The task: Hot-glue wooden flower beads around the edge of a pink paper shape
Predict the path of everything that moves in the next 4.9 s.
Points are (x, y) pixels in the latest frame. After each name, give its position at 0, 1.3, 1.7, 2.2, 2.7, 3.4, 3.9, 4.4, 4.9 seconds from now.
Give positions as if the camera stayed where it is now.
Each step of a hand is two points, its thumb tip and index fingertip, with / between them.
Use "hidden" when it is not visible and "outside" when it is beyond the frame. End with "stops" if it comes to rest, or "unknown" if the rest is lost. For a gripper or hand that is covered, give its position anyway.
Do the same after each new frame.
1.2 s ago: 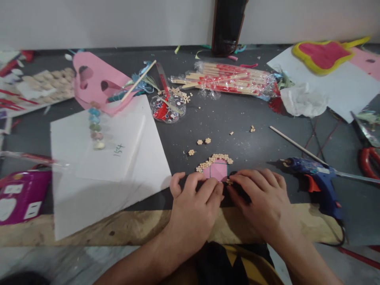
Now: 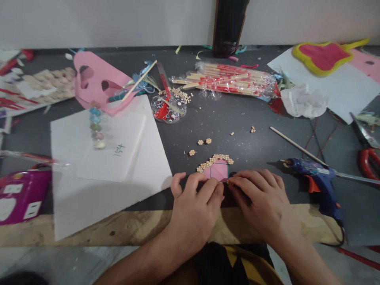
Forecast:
blue hot glue gun: (315, 176) (315, 176) (315, 176) (315, 176) (315, 176) (319, 181) (342, 181) (323, 215) (293, 220)
wooden flower bead: hidden hidden hidden hidden (212, 202) (215, 197) (219, 195) (222, 196) (224, 199)
left hand: (223, 191)/(222, 185) (222, 191)/(223, 185) (222, 191)/(223, 184) (221, 192)/(223, 186) (195, 195)/(201, 189) (210, 197)/(214, 194) (213, 197)/(217, 190) (214, 197)/(219, 191) (217, 200)/(223, 195)
right hand: (234, 183)/(229, 181) (234, 184)/(230, 181) (235, 184)/(231, 180) (245, 188)/(242, 179) (294, 203)/(288, 193) (315, 196)/(325, 191) (329, 203)/(330, 188) (317, 226)/(294, 220) (294, 236)/(276, 229)

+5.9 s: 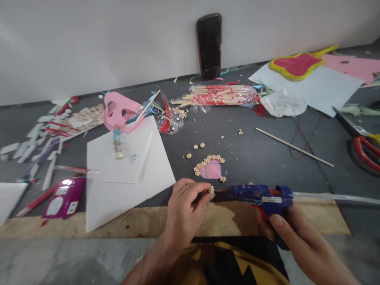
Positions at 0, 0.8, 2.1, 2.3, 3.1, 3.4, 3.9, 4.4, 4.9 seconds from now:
blue hot glue gun: (270, 199) (288, 183) (283, 180) (283, 181) (311, 162) (304, 157) (275, 188) (275, 191) (312, 153)
wooden flower bead: (211, 189) (199, 179) (200, 177) (200, 177) (208, 179) (211, 181) (216, 190) (219, 194) (204, 186)
left hand: (207, 190)/(209, 187) (200, 181)/(196, 181) (199, 179)/(199, 181) (198, 178)/(199, 182) (205, 180)/(206, 183) (207, 182)/(209, 185) (211, 189)/(213, 193) (212, 191)/(216, 196) (202, 186)/(201, 189)
right hand: (271, 216)/(262, 213) (286, 194)/(277, 196) (277, 190)/(271, 198) (276, 191)/(270, 196) (303, 170)/(298, 168) (301, 166)/(296, 165) (278, 201)/(265, 187) (280, 202)/(268, 194) (311, 149)/(304, 161)

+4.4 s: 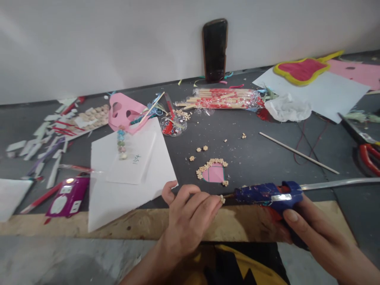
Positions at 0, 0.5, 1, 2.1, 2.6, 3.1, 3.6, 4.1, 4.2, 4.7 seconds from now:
blue hot glue gun: (279, 198) (316, 160) (306, 155) stops
wooden flower bead: (222, 199) (206, 190) (203, 183) (202, 177) stops
left hand: (215, 195)/(219, 200) (204, 189)/(204, 193) (192, 181)/(194, 182) (188, 181)/(196, 176) stops
right hand: (284, 209)/(271, 200) (315, 156)/(308, 168) (262, 189)/(263, 185) (208, 179)/(205, 174) (207, 179)/(204, 173) stops

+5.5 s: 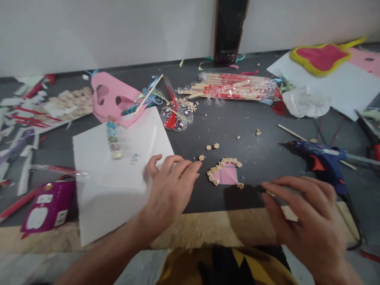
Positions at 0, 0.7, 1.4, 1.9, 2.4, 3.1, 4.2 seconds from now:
blue hot glue gun: (322, 156) (322, 156) (323, 157) (352, 188) (345, 175) (350, 143) outside
wooden flower bead: (201, 158) (201, 158) (227, 199) (241, 199) (259, 196) hidden (241, 143)
small wooden bead fragment: hidden hidden hidden (319, 193) (304, 181) hidden hidden
left hand: (195, 171)/(201, 165) (200, 160)/(202, 161) (225, 203)/(229, 197) (238, 202)/(244, 198) (256, 198)/(262, 195) (303, 173)/(306, 172) (243, 146)/(244, 143)
right hand: (266, 191)/(264, 186) (347, 204)/(351, 193) (322, 169)/(327, 171) (354, 194)/(324, 198) (325, 186)/(315, 181) (355, 174)/(343, 159) outside/(371, 196)

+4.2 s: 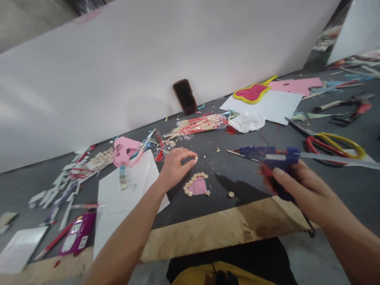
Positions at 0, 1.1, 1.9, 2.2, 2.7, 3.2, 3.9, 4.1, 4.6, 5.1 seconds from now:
blue hot glue gun: (274, 159) (247, 188) (253, 172) (259, 152) (258, 156) stops
wooden flower bead: (196, 158) (204, 180) (192, 181) (189, 198) (201, 188) (206, 191) (201, 186) (202, 181) (206, 180) (205, 178)
left hand: (195, 160)/(197, 158) (201, 182)/(204, 178) (189, 184)/(191, 180) (185, 201)/(188, 197) (199, 190)/(199, 187) (206, 194)/(205, 192) (196, 191)/(203, 187) (188, 192)/(195, 186) (180, 193)/(186, 187) (183, 193)/(189, 189)
right hand: (269, 170)/(263, 171) (246, 198)/(238, 195) (251, 179)/(245, 181) (256, 153)/(269, 166) (223, 192)/(220, 191) (213, 197)/(207, 194) (205, 189)/(202, 186) (205, 183)/(203, 181) (208, 179)/(210, 179) (205, 178)/(209, 178)

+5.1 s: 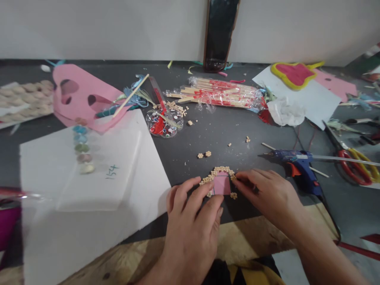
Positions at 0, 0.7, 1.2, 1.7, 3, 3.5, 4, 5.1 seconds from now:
left hand: (215, 204)/(223, 197) (215, 203)/(223, 198) (215, 204)/(222, 197) (217, 204)/(223, 197) (227, 198)/(234, 171) (227, 197)/(231, 172) (227, 196)/(232, 172) (229, 193)/(231, 173)
right hand: (237, 179)/(238, 178) (237, 180)/(239, 178) (237, 181)/(238, 178) (237, 180)/(237, 180) (248, 201)/(241, 183) (242, 200)/(235, 181) (239, 198)/(234, 180) (243, 195)/(234, 180)

